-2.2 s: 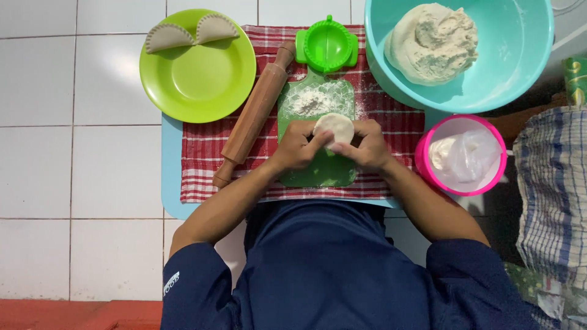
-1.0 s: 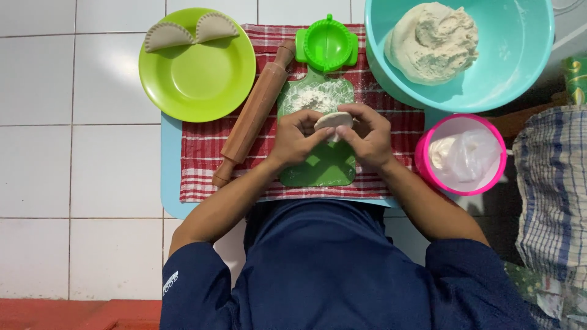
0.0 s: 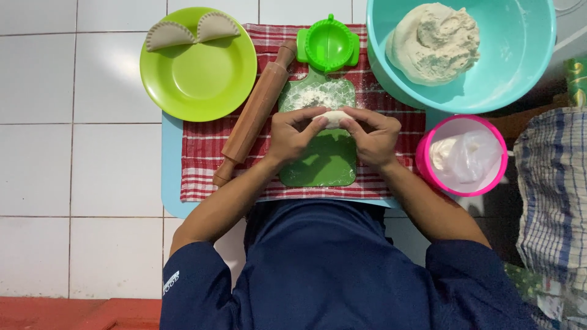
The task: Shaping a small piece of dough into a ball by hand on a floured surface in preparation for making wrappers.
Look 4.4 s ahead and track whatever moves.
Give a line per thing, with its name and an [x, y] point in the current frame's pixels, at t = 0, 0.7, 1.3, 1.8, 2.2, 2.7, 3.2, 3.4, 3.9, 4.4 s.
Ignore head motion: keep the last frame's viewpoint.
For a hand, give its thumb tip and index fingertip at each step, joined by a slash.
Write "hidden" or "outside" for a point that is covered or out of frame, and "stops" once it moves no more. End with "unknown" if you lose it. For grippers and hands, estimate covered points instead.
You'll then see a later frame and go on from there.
small piece of white dough: [334, 118] [339, 132] [335, 128] [320, 127] [307, 123] [316, 139] [324, 133] stops
left hand: [326, 116]/[324, 104] [329, 146]/[334, 111] [329, 137]/[337, 111] [324, 124]/[330, 110] [326, 124]/[323, 111] [337, 158]/[339, 113] [339, 140]/[340, 106] [338, 147]/[339, 114] [339, 150]/[340, 120] [333, 131]/[336, 116]
right hand: [340, 119]/[344, 108] [339, 135]/[341, 121] [335, 135]/[339, 110] [317, 144]/[325, 115] [319, 145]/[326, 114] [308, 155]/[311, 124] [324, 136]/[321, 122] [317, 144]/[317, 127] [321, 149]/[321, 123] [318, 137]/[325, 114]

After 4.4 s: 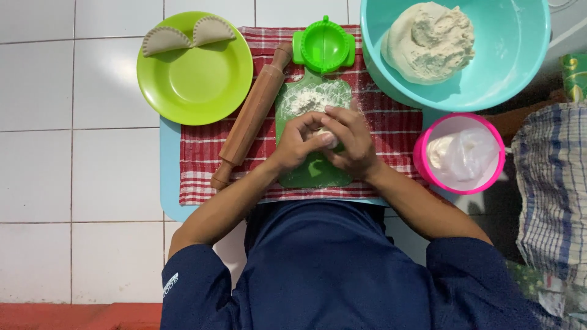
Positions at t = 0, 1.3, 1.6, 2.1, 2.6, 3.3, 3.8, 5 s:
small piece of white dough: [325, 138] [323, 137] [316, 143] [307, 135] [299, 128] [316, 138] [323, 136] [330, 153]
left hand: [331, 132]/[334, 117] [327, 129]/[328, 123] [309, 114]/[321, 126] [318, 125]/[320, 125] [316, 125]/[313, 118] [329, 143]/[336, 111] [330, 133]/[332, 126] [336, 147]/[334, 139]
right hand: [316, 138]/[323, 116] [314, 140]/[322, 120] [311, 146]/[316, 131] [307, 162]/[308, 148] [308, 152]/[303, 148] [311, 145]/[314, 126] [315, 145]/[318, 123] [316, 144]/[314, 129]

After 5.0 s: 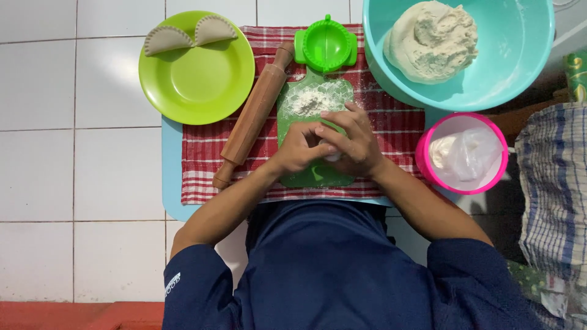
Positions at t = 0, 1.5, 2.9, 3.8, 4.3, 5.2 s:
small piece of white dough: [331, 152] [325, 140] [330, 138] [331, 137] [331, 131] [324, 139]
left hand: [337, 146]/[335, 139] [336, 146]/[335, 114] [337, 150]/[335, 111] [338, 150]/[335, 112] [334, 135]/[322, 105] [334, 142]/[334, 135]
right hand: [317, 144]/[314, 128] [320, 146]/[315, 124] [322, 141]/[321, 128] [324, 142]/[326, 128] [327, 130]/[331, 120] [321, 144]/[322, 129]

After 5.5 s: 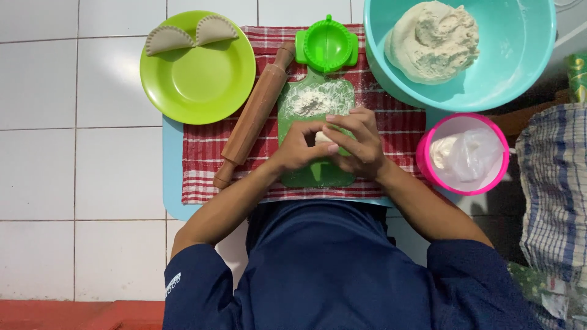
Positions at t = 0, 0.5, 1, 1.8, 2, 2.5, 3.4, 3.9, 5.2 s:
small piece of white dough: [324, 138] [329, 141] [332, 140] [333, 143] [334, 146] [332, 149] [332, 144] [331, 134] [334, 133]
left hand: [338, 146]/[338, 138] [340, 150]/[341, 126] [340, 146]/[340, 128] [340, 147]/[341, 129] [340, 150]/[341, 134] [338, 142]/[334, 143] [331, 132]/[334, 144] [338, 137]/[335, 131] [334, 130]/[336, 112]
right hand: [322, 145]/[321, 131] [322, 146]/[324, 129] [322, 146]/[328, 127] [321, 147]/[324, 125] [324, 147]/[323, 126] [314, 150]/[318, 128] [317, 150]/[323, 125] [324, 150]/[331, 115] [334, 129]/[335, 119]

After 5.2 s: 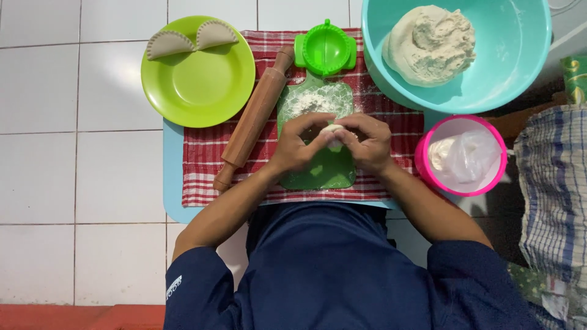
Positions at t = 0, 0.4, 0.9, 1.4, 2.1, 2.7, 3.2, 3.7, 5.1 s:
left hand: [332, 131]/[334, 114] [330, 127]/[334, 123] [332, 131]/[331, 122] [337, 138]/[331, 122] [335, 135]/[330, 121] [329, 131]/[326, 142] [329, 128]/[328, 133] [333, 136]/[323, 138] [332, 131]/[331, 124]
right hand: [333, 130]/[333, 121] [334, 126]/[336, 122] [333, 125]/[335, 120] [336, 130]/[337, 132] [331, 134]/[334, 133] [329, 140]/[333, 140] [329, 139]/[331, 144] [323, 146]/[332, 148] [336, 127]/[334, 129]

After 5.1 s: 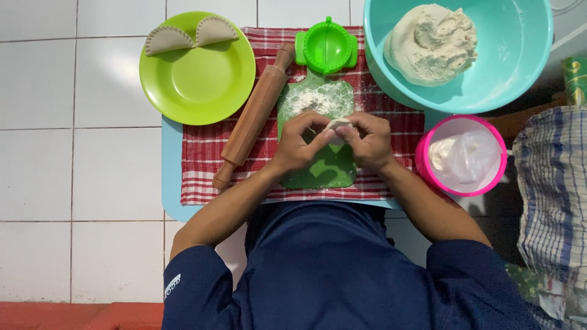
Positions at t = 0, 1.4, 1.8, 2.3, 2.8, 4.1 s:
left hand: [334, 130]/[333, 123] [338, 135]/[329, 135] [332, 132]/[320, 142] [329, 132]/[321, 147] [329, 126]/[326, 134] [329, 127]/[326, 110]
right hand: [337, 126]/[336, 127] [336, 126]/[334, 123] [337, 126]/[331, 126] [342, 129]/[332, 122] [337, 128]/[333, 124] [332, 125]/[337, 112]

